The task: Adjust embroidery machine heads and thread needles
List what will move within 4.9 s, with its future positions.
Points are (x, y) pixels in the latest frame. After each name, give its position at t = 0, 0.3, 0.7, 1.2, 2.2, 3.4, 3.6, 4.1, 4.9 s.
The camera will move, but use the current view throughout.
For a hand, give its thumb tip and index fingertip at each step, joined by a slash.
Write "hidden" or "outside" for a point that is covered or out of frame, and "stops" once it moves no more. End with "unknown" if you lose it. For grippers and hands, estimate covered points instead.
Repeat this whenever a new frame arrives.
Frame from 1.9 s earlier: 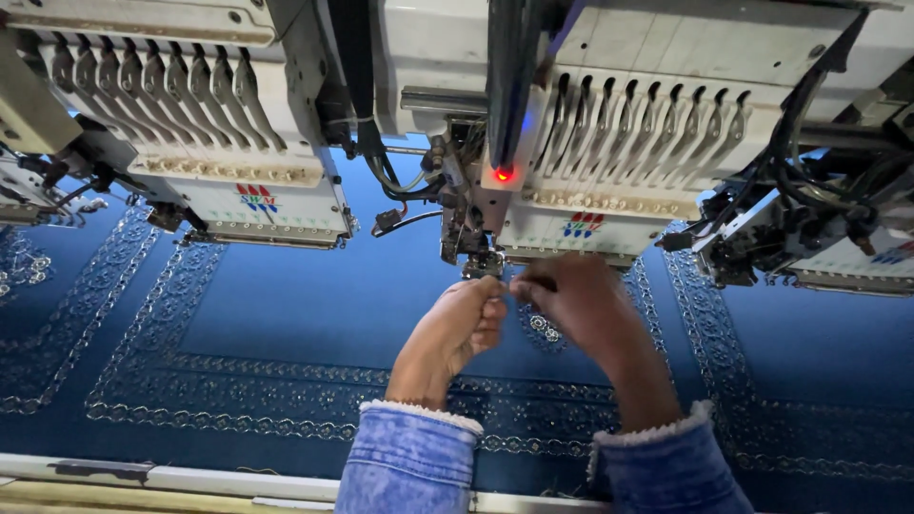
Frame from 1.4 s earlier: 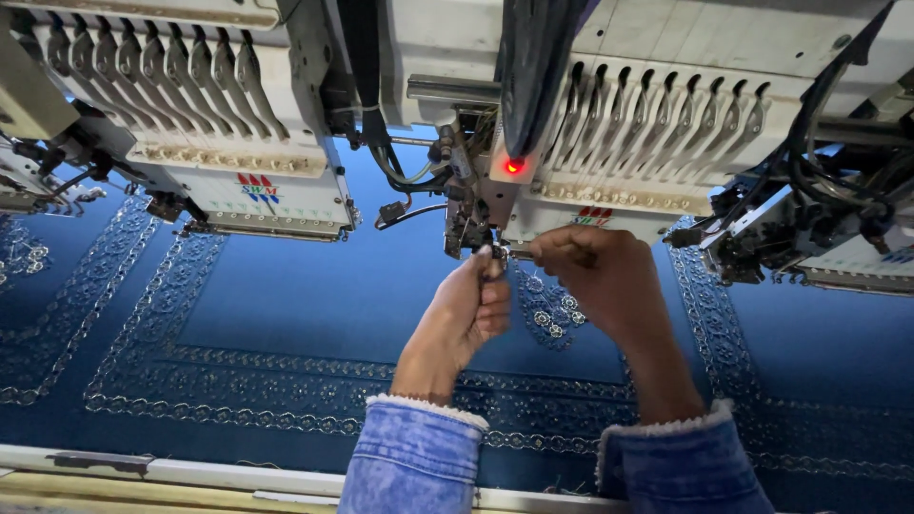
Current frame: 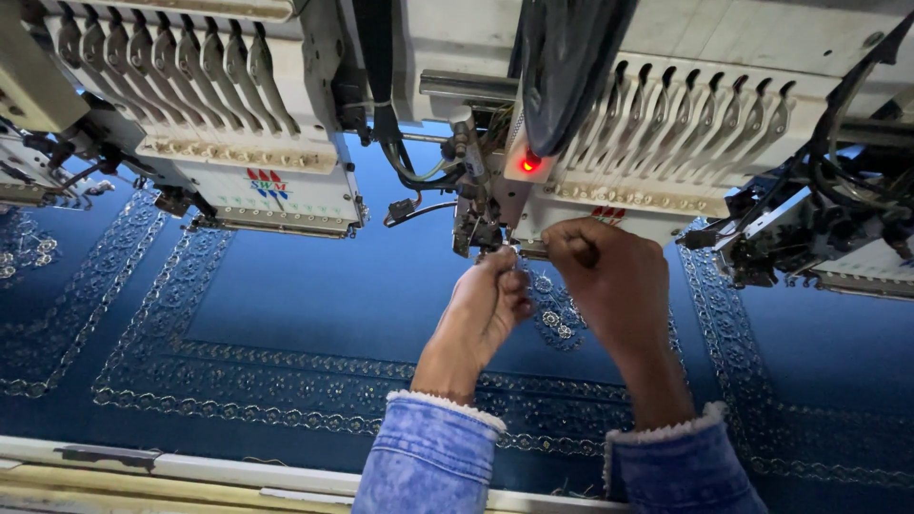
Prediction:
thin embroidery thread: (526, 247) (527, 250) (524, 248) (495, 289) (516, 276) (517, 260) stops
left hand: (510, 249)/(509, 265) (516, 250)/(522, 261) (519, 246)/(506, 275) (498, 304)/(495, 316) (513, 263)/(502, 295) (496, 258)/(496, 265) (497, 265)/(504, 257) (506, 269)/(511, 250) (506, 270)/(513, 246)
right hand: (549, 232)/(549, 238) (554, 235)/(547, 239) (545, 245)/(538, 251) (517, 319)/(505, 291) (514, 283)/(515, 278) (522, 262)/(528, 265) stops

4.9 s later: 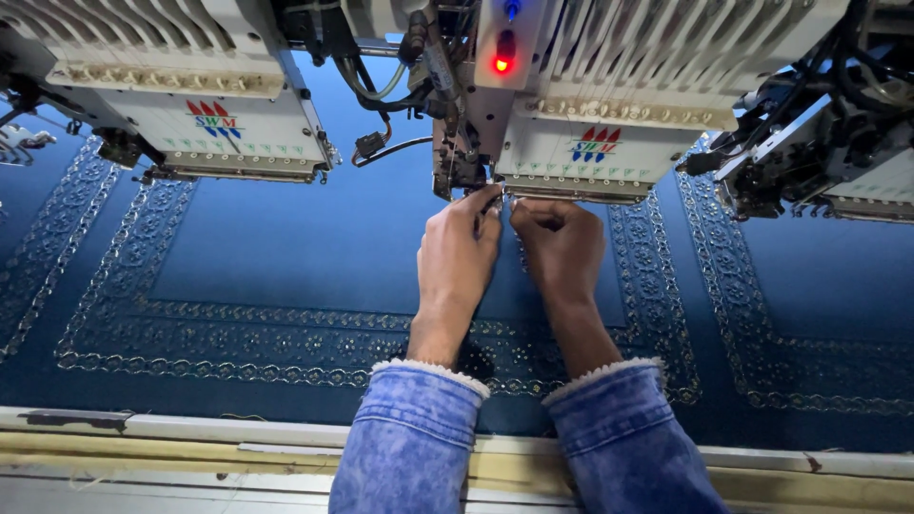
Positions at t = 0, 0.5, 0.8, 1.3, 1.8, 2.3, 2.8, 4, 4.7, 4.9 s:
thin embroidery thread: (510, 201) (511, 200) (511, 200) (512, 199) (511, 198) (511, 198) (511, 199) (510, 203) (502, 239) (518, 264)
left hand: (493, 214)/(500, 188) (492, 213)/(500, 186) (492, 212)/(500, 185) (493, 213)/(502, 187) (493, 213)/(499, 185) (492, 213)/(501, 185) (494, 214)/(501, 186) (494, 219)/(501, 199) (494, 212)/(502, 207) (520, 216)/(527, 207)
right hand: (512, 208)/(522, 206) (511, 207)/(519, 206) (515, 206)/(520, 203) (512, 207)/(520, 203) (513, 210)/(519, 205) (513, 207)/(519, 206) (512, 210)/(518, 203) (512, 211)/(520, 208) (499, 265)/(506, 268) (504, 318)/(525, 328)

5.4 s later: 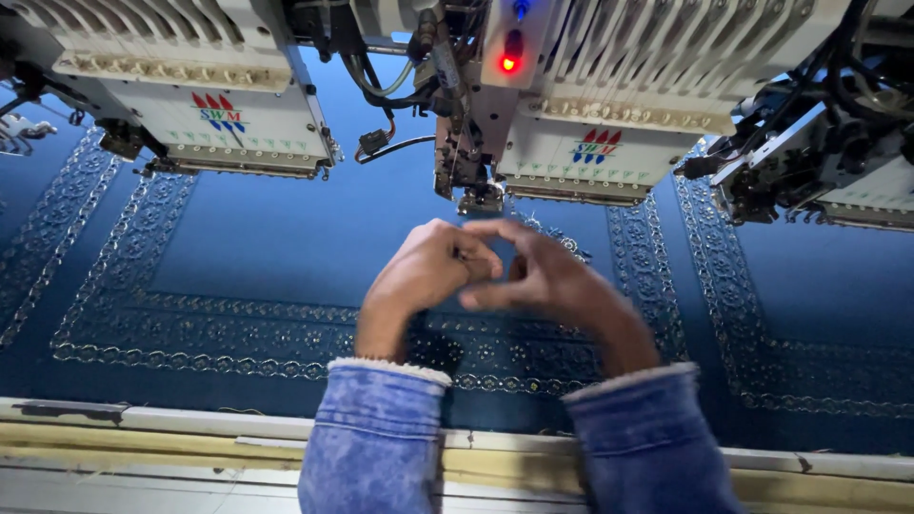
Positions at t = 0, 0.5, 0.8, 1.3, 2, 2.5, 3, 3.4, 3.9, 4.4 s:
thin embroidery thread: (493, 250) (499, 229) (502, 217) (507, 222) (508, 247) (472, 236) (503, 231) (512, 256) (493, 260) (490, 226)
left hand: (493, 268)/(499, 271) (494, 223)/(499, 219) (487, 219)/(494, 217) (496, 223)/(506, 223) (484, 255)/(504, 256) (439, 233)/(458, 235) (489, 263)/(502, 275) (511, 236)/(517, 236) (485, 251)/(496, 245) (478, 232)/(482, 228)
right hand: (469, 307)/(467, 231) (518, 232)/(508, 230) (526, 230)/(515, 220) (523, 224)/(512, 223) (521, 225)/(512, 247) (494, 237)/(492, 228) (513, 227)/(507, 223) (519, 305)/(513, 294) (492, 268)/(484, 283) (509, 233)/(500, 229)

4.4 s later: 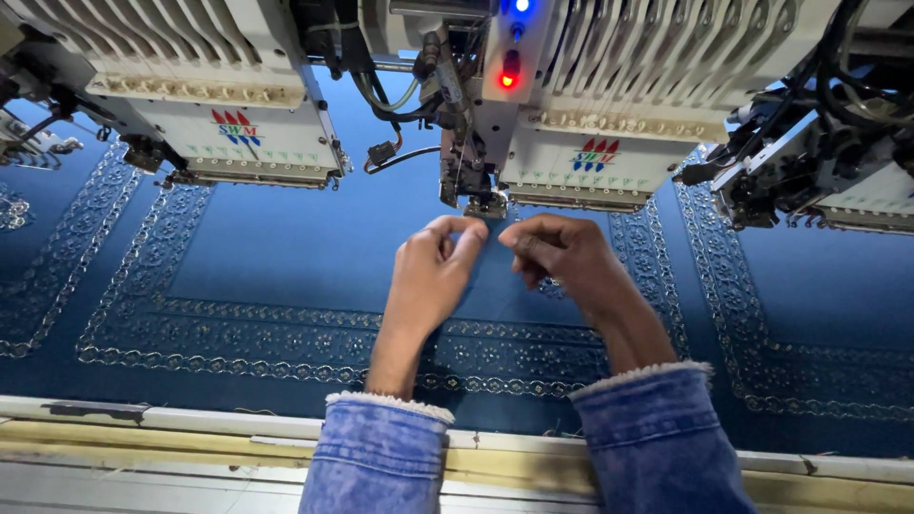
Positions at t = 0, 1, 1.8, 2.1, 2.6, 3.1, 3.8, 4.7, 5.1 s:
thin embroidery thread: (494, 233) (496, 242) (514, 211) (513, 211) (511, 207) (512, 204) (471, 208) (511, 245) (514, 246)
left hand: (482, 239)/(486, 235) (486, 241)/(484, 249) (489, 228)/(503, 196) (490, 229)/(505, 190) (492, 227)/(506, 188) (506, 207)/(511, 198) (424, 215)/(427, 206) (501, 290)/(515, 285) (505, 286)/(518, 287)
right hand: (513, 240)/(504, 236) (507, 246)/(497, 246) (515, 215)/(524, 211) (518, 218)/(523, 210) (515, 214)/(522, 205) (527, 213)/(526, 217) (546, 230)/(522, 202) (532, 231)/(508, 214) (536, 240)/(518, 208)

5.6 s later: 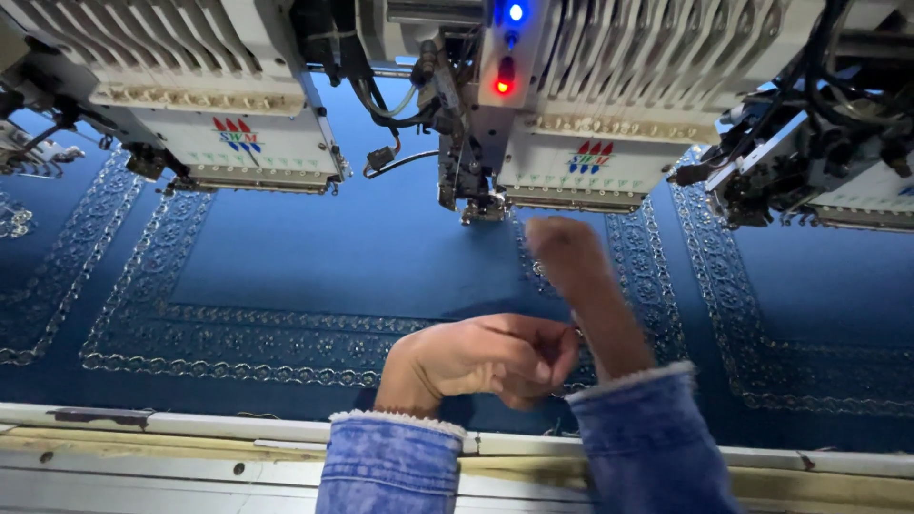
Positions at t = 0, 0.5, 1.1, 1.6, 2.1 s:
thin embroidery thread: (546, 271) (529, 247) (557, 339) hidden hidden
left hand: (544, 379)/(560, 380) (538, 351)/(554, 336) (542, 378)/(560, 372) unknown
right hand: (534, 229)/(533, 245) (529, 203)/(514, 199) (611, 364)/(433, 420) unknown

